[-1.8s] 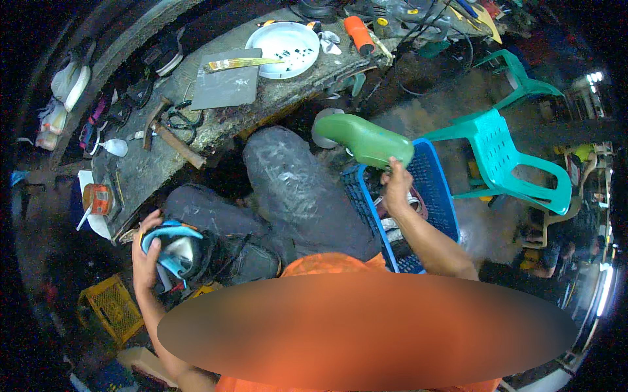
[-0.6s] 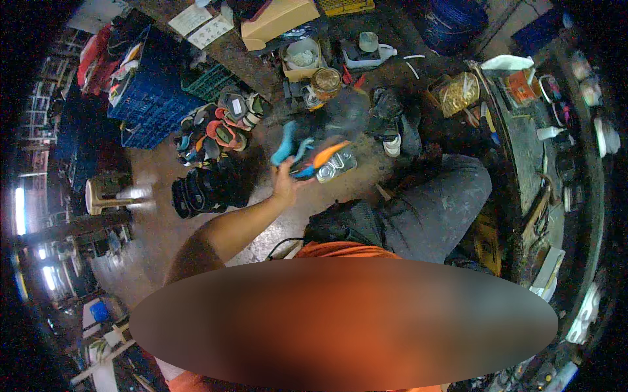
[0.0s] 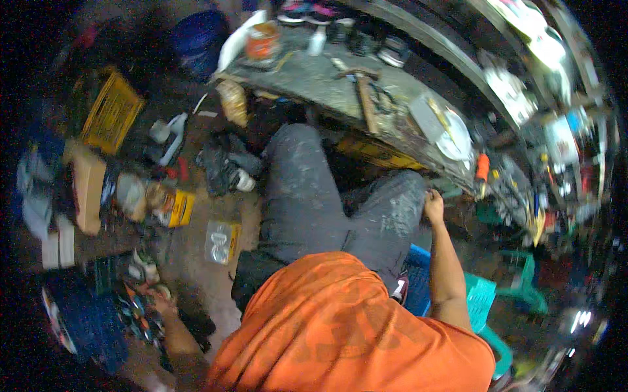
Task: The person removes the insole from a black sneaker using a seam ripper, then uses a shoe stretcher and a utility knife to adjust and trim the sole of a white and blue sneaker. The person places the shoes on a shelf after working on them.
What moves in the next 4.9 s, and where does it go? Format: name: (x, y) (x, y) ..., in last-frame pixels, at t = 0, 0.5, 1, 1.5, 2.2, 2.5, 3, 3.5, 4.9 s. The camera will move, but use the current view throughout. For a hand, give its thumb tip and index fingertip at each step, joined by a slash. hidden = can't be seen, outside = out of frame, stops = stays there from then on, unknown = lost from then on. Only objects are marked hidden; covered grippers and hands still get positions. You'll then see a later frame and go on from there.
white and blue sneaker with yellow sole: hidden hidden outside outside outside outside outside outside (408, 108)
left hand: (154, 286)/(157, 281) (222, 145)/(223, 155) (327, 164)/(321, 148) (322, 157)/(316, 147) (325, 157)/(320, 148) (326, 156)/(320, 148) (323, 152)/(318, 146) (298, 121)/(300, 117) (378, 153)/(392, 115)
right hand: (426, 193)/(428, 190) (424, 203)/(433, 191) (462, 124)/(479, 106) (442, 33)/(452, 34) outside unknown

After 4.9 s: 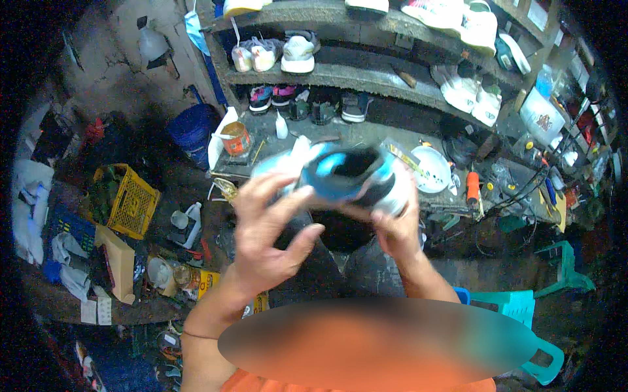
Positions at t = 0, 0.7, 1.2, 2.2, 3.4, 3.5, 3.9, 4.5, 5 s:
white and blue sneaker with yellow sole: (334, 178) outside outside hidden hidden hidden hidden hidden hidden
white and blue sneaker with yellow sole: (244, 7) (244, 7) (231, 41) (311, 279) (305, 282) stops
left hand: (311, 227)/(305, 196) (307, 263)/(304, 253) (259, 249)/(258, 241) (317, 296)/(316, 278) (318, 311)/(320, 322) (320, 311)/(320, 324) (316, 306)/(316, 320) (315, 302)/(313, 321) (323, 304)/(320, 321)
right hand: (372, 214)/(394, 159) (236, 22)/(279, 3) (264, 58)/(266, 44) (350, 304)/(336, 261) (338, 313)/(331, 285) (337, 312)/(333, 284) (336, 313)/(331, 285) (336, 301)/(325, 279) (333, 300)/(329, 282)

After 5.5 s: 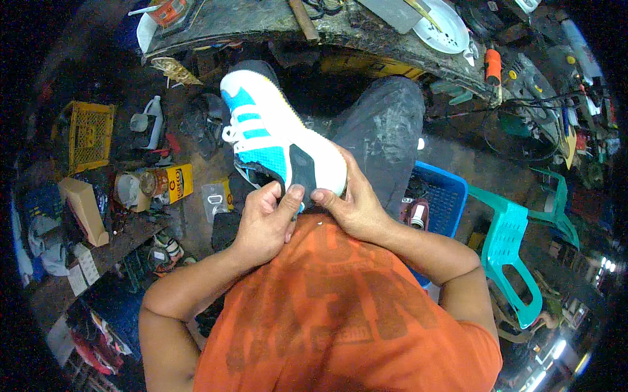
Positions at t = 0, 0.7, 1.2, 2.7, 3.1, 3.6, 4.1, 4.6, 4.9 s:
white and blue sneaker with yellow sole: (280, 142) (285, 147) (289, 143) (278, 150) (309, 134) (318, 128) (327, 131) (346, 133) (350, 131)
left hand: (299, 184)/(299, 205) (310, 194)/(309, 200) (300, 173)/(314, 196) (124, 229)/(126, 221) (134, 228)/(136, 224) (136, 230)/(137, 226) (137, 221)/(142, 228) (133, 218)/(145, 221) (129, 222)/(136, 217)
right hand: (309, 191)/(323, 140) (328, 171)/(320, 159) (342, 161)/(325, 153) (373, 113)/(357, 127) (378, 118)/(369, 126) (377, 125)/(372, 126) (383, 125)/(379, 126) (394, 129)/(391, 128) (396, 130)/(393, 124)

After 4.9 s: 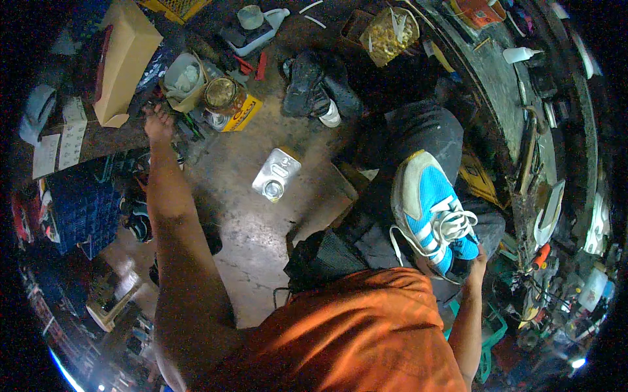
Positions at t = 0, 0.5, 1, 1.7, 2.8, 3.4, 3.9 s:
white and blue sneaker with yellow sole: (435, 216) (433, 211) (433, 208) (430, 205) (488, 315) (487, 288) (394, 242)
metal locking C-clamp pliers: hidden hidden hidden hidden (545, 238) (539, 309) (474, 318)
left hand: (149, 106)/(161, 106) (163, 110)/(169, 117) (135, 118)/(159, 118) (157, 115)/(158, 118) (462, 266)/(459, 243) (489, 278)/(486, 256) (360, 247)/(367, 202)
right hand: (466, 246)/(465, 239) (465, 245)/(464, 237) (464, 242)/(464, 234) (463, 239)/(462, 233) (519, 310)/(524, 251) (507, 339)/(517, 287) (451, 355)/(451, 326)

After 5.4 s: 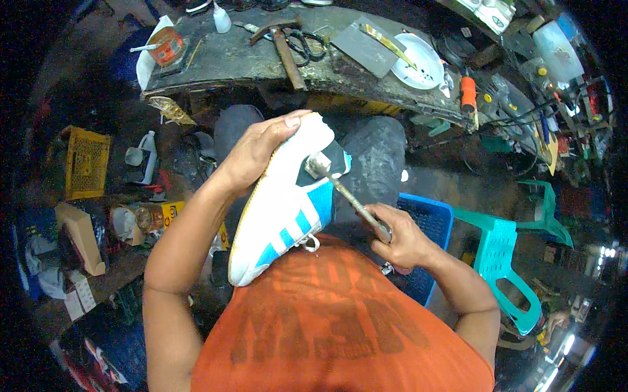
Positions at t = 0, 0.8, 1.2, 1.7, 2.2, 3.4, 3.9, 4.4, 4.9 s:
white and blue sneaker with yellow sole: (286, 201) (281, 192) (278, 187) (297, 191) (294, 183) (288, 184) (203, 200) (198, 205) (275, 179)
metal locking C-clamp pliers: (355, 204) (338, 191) (326, 190) (341, 192) (325, 191) (321, 185) (249, 207) (240, 204) (329, 156)
left hand: (293, 122)/(313, 122) (286, 117)/(292, 108) (287, 128)/(279, 103) (304, 132)/(293, 91) (280, 133)/(278, 101) (269, 128)/(269, 102) (141, 161)/(166, 132) (145, 177)/(158, 145) (267, 101)/(266, 99)
right hand: (372, 243)/(362, 211) (353, 234)/(343, 205) (330, 227)/(333, 199) (348, 222)/(358, 213) (344, 209)/(349, 204) (343, 212)/(348, 198) (315, 230)/(325, 206) (319, 210)/(318, 189) (365, 189)/(366, 180)

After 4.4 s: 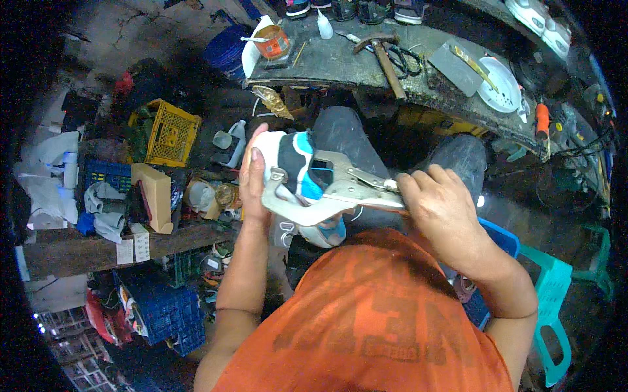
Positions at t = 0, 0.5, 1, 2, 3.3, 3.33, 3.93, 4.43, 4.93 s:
white and blue sneaker with yellow sole: (299, 181) (367, 176) (364, 185) (401, 180) (412, 194) (413, 193) (429, 180) (321, 169) (302, 178)
metal locking C-clamp pliers: (339, 188) (418, 166) (414, 171) (452, 195) (432, 204) (432, 203) (421, 221) (369, 206) (342, 194)
left hand: (253, 146)/(266, 124) (369, 106)/(366, 104) (360, 118)/(360, 114) (409, 122)/(420, 113) (426, 142)/(420, 112) (423, 139)/(418, 110) (430, 192)/(418, 125) (265, 158)/(281, 112) (246, 158)/(262, 125)
right hand: (408, 207)/(411, 187) (446, 203)/(448, 194) (444, 207)/(450, 204) (444, 235)/(442, 221) (422, 239)/(434, 236) (423, 238)/(435, 235) (428, 228)/(436, 222) (428, 236)/(440, 218) (416, 218)/(424, 197)

